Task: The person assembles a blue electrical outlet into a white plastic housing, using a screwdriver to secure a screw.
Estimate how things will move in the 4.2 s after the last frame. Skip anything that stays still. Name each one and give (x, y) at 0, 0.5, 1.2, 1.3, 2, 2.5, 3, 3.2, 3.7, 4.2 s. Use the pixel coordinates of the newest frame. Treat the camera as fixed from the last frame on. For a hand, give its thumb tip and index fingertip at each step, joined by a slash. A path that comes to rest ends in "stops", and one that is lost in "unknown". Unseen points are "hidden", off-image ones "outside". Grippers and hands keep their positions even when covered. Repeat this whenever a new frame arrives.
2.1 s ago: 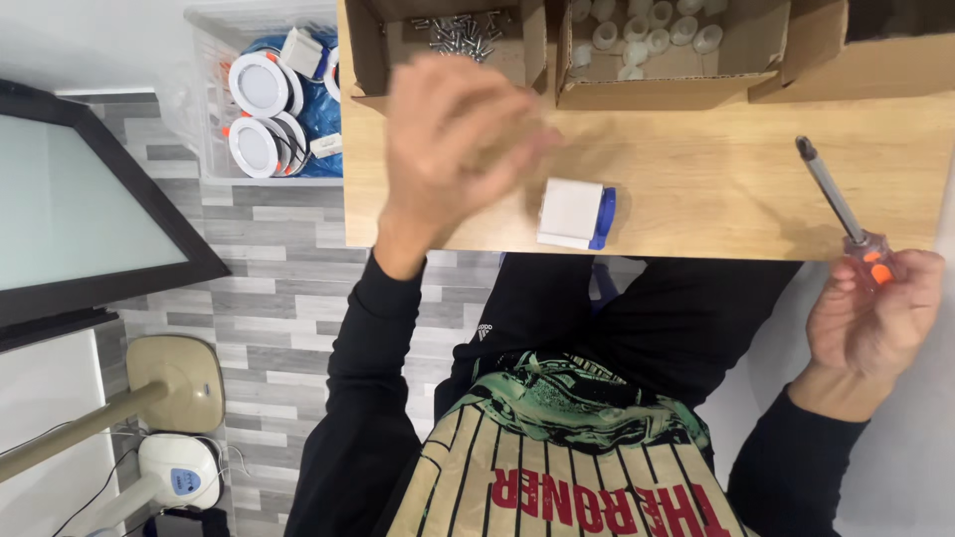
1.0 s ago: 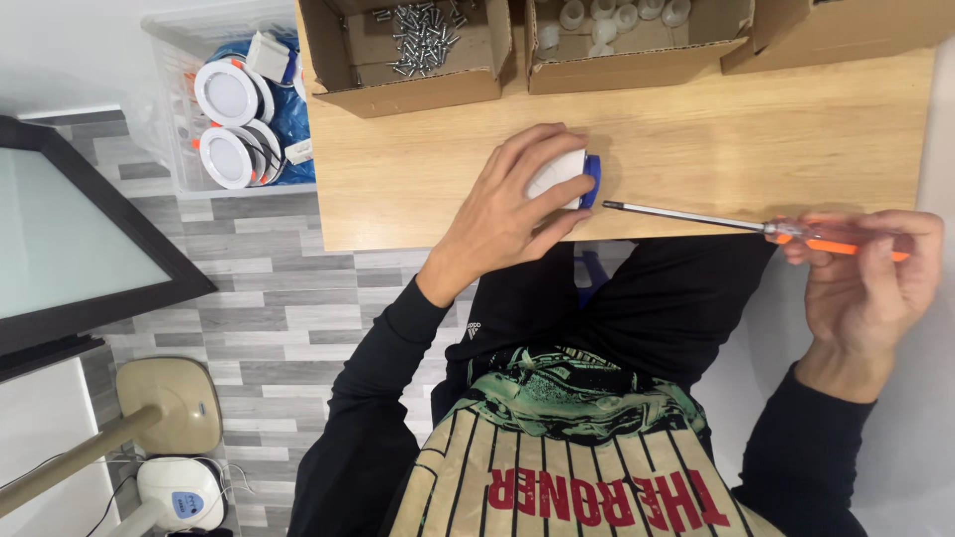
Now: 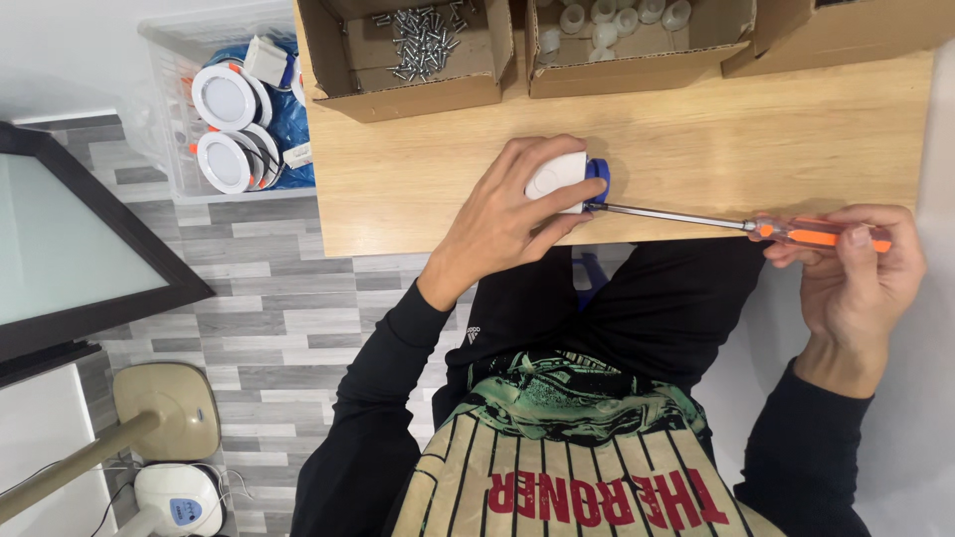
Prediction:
orange-handled screwdriver: (743, 225) (718, 239) (742, 222) (743, 221) (730, 230) (724, 236) (729, 234) (721, 236) (729, 227) (722, 232)
right hand: (854, 226)/(837, 224) (822, 226)/(796, 230) (863, 214)/(828, 221) (862, 213)/(825, 219) (806, 251)/(805, 224) (814, 221)/(781, 231) (792, 264)/(810, 228) (796, 217)/(775, 228) (781, 249)/(811, 229) (783, 237)/(797, 216)

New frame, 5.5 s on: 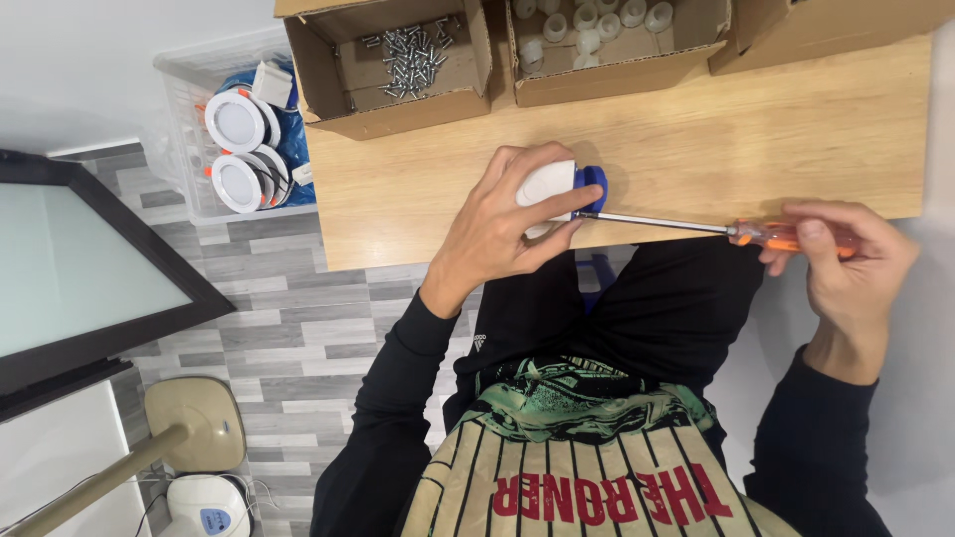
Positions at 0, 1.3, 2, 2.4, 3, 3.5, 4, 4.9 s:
orange-handled screwdriver: (724, 230) (735, 220) (726, 224) (736, 227) (763, 232) (793, 217) (818, 180) (778, 138)
small silver screw: hidden (577, 213) (578, 209) (581, 207) (598, 217) (448, 52) hidden hidden
left hand: (581, 215)/(599, 190) (570, 210)/(593, 185) (572, 210)/(594, 186) (578, 209)/(593, 187) (595, 216)/(599, 213) (438, 52)/(439, 59) (535, 80)/(508, 96) (601, 214)/(580, 157)
right hand: (801, 218)/(789, 208) (785, 243)/(821, 215) (809, 221)/(783, 201) (793, 248)/(809, 231) (825, 261)/(843, 248) (847, 257)/(876, 247) (920, 203)/(937, 176) (892, 101)/(882, 113)

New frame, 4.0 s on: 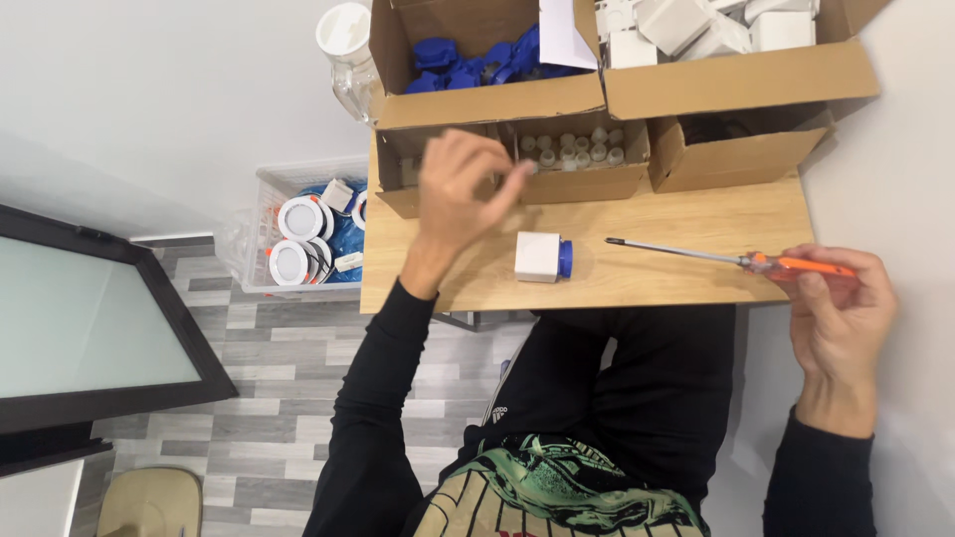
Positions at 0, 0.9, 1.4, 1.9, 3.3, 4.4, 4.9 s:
orange-handled screwdriver: (737, 261) (708, 236) (705, 220) (687, 218) (687, 239) (677, 250) (687, 248)
white plastic housing: (537, 257) (546, 253) (550, 243) (548, 239) stops
blue electrical outlet: (566, 260) (571, 248) (572, 240) (570, 236) (571, 222) stops
left hand: (528, 167)/(512, 178) (579, 274)/(562, 229) (578, 270)/(569, 242) (574, 259)/(570, 231) stops
right hand: (807, 275)/(816, 259) (775, 211)/(774, 221) (767, 196)/(765, 205) (744, 219)/(750, 207) (746, 215)/(757, 224) (757, 212)/(723, 233) (729, 252)/(744, 235)

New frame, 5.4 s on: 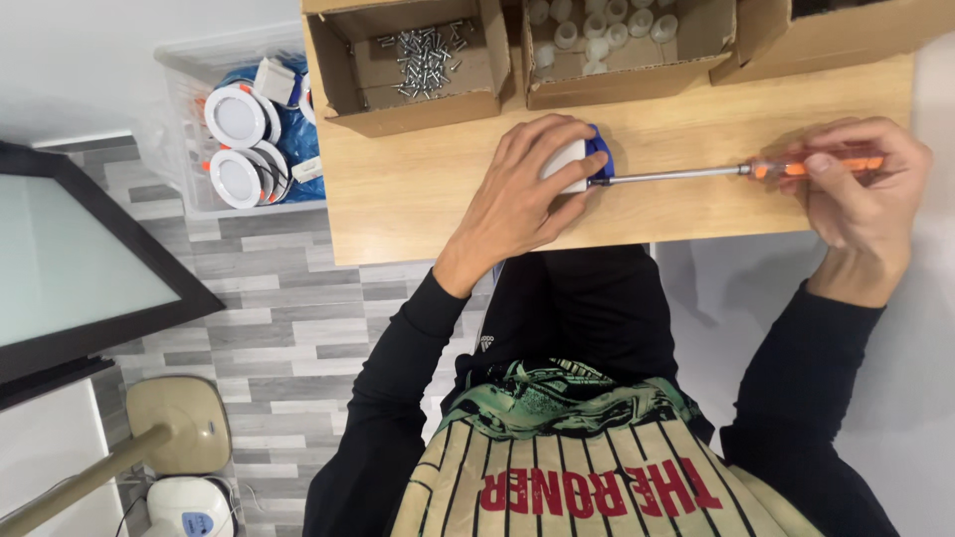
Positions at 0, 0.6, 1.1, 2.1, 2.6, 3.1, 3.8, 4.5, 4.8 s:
orange-handled screwdriver: (740, 170) (738, 173) (737, 168) (735, 167) (731, 170) (735, 167) (740, 162) (759, 154) (779, 135)
small silver screw: hidden hidden hidden (580, 179) (581, 179) (583, 178) (583, 179) (599, 181) (601, 188)
left hand: (598, 190)/(600, 162) (595, 190)/(597, 164) (593, 190)/(600, 162) (585, 189)/(597, 168) (588, 186)/(597, 167) (588, 186)/(597, 169) (593, 187)/(595, 170) (605, 188)/(599, 174) (599, 191)/(591, 190)
right hand: (808, 157)/(815, 145) (808, 137)/(809, 145) (832, 109)/(798, 154) (794, 156)/(820, 137) (801, 139)/(808, 144) (842, 113)/(809, 139) (844, 112)/(825, 126) (868, 131)/(868, 124) (896, 110)/(889, 117)

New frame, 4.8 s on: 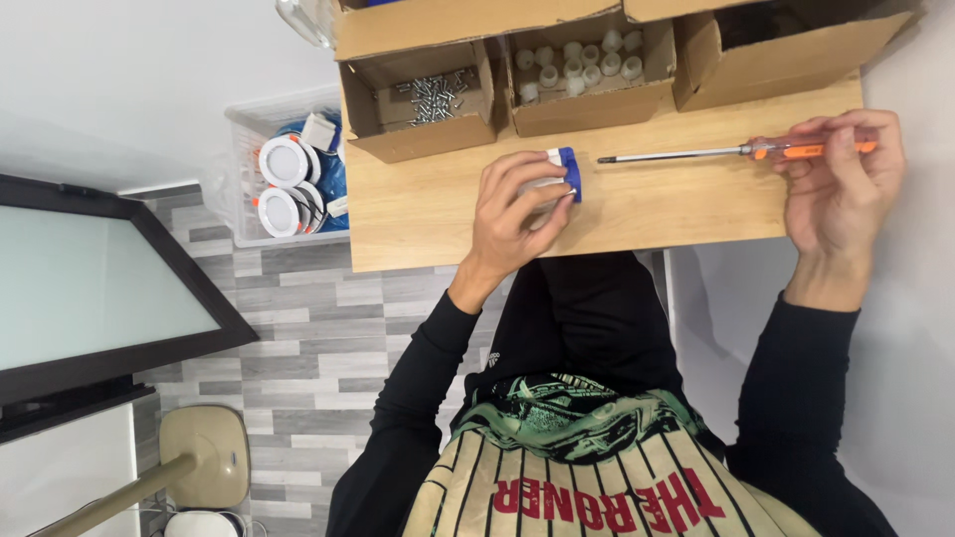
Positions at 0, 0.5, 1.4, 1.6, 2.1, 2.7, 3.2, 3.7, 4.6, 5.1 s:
orange-handled screwdriver: (740, 151) (727, 149) (691, 157) (682, 163) (677, 163) (665, 155) stops
white plastic housing: (540, 178) (541, 185) (545, 180) (547, 193) (561, 190) stops
blue electrical outlet: (570, 175) (572, 180) (571, 180) (573, 190) (547, 195) (538, 267) (553, 305) (559, 310) (566, 317) (548, 323)
black rubber gasket: hidden hidden hidden hidden hidden (538, 267) (552, 305) (559, 309) (567, 313) (638, 280)
small silver screw: (573, 192) (451, 93) hidden hidden hidden hidden hidden hidden hidden hidden
left hand: (573, 196)/(564, 194) (448, 87)/(436, 101) (580, 211)/(579, 168) (593, 227)/(596, 171) (563, 210)/(581, 167) (501, 237)/(555, 239) (513, 267)/(575, 286) (514, 266)/(588, 302) (537, 273)/(590, 321) (514, 280)/(568, 326)
right hand: (837, 123)/(835, 130) (816, 131)/(824, 131) (745, 162)/(767, 147) (728, 174)/(755, 152) (714, 175)/(739, 160) (633, 261)/(648, 251) (571, 326)/(573, 315) (570, 329)/(574, 324) (571, 332)/(573, 327) (669, 287)/(675, 282)

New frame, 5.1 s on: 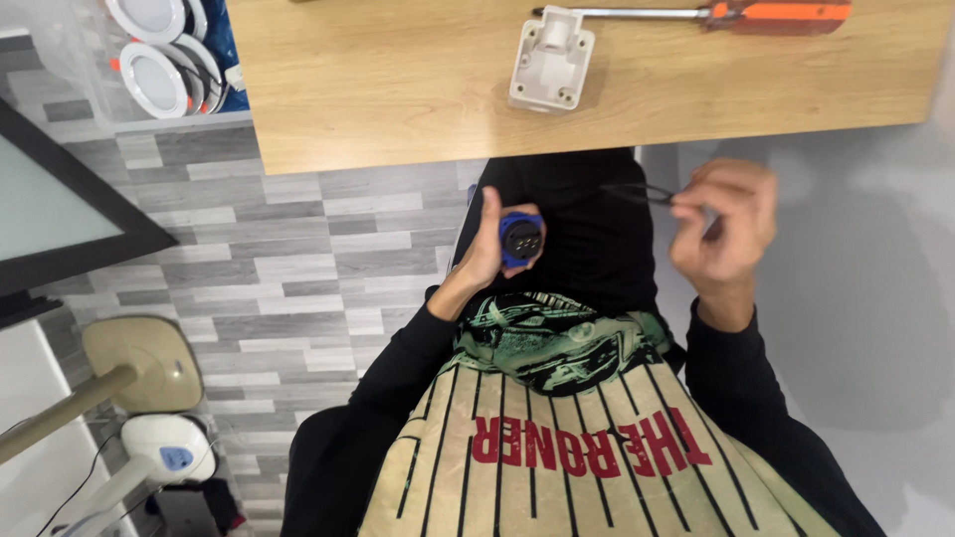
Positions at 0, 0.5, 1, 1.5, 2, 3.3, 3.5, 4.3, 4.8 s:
orange-handled screwdriver: (701, 13) (701, 13) (701, 13) (701, 13) (682, 15) (584, 241) (580, 240) (581, 235) (577, 231)
blue electrical outlet: (521, 240) (522, 247) (521, 245) (526, 247) (532, 236) (511, 192) (514, 198) (523, 200) (522, 193)
black rubber gasket: (639, 194) outside outside hidden hidden hidden hidden hidden hidden
left hand: (481, 189)/(542, 243) (489, 197)/(542, 252) (485, 194)/(540, 249) (497, 195)/(547, 249) (517, 204)/(555, 226) (467, 168)/(535, 152) (470, 171)/(534, 168) (499, 170)/(542, 177) (494, 158)/(540, 165)
right hand: (677, 205)/(682, 197) outside outside outside (651, 25)/(679, 2) (604, 265)/(588, 241) (601, 262)/(583, 239) (598, 257)/(580, 238) (591, 250)/(576, 226)

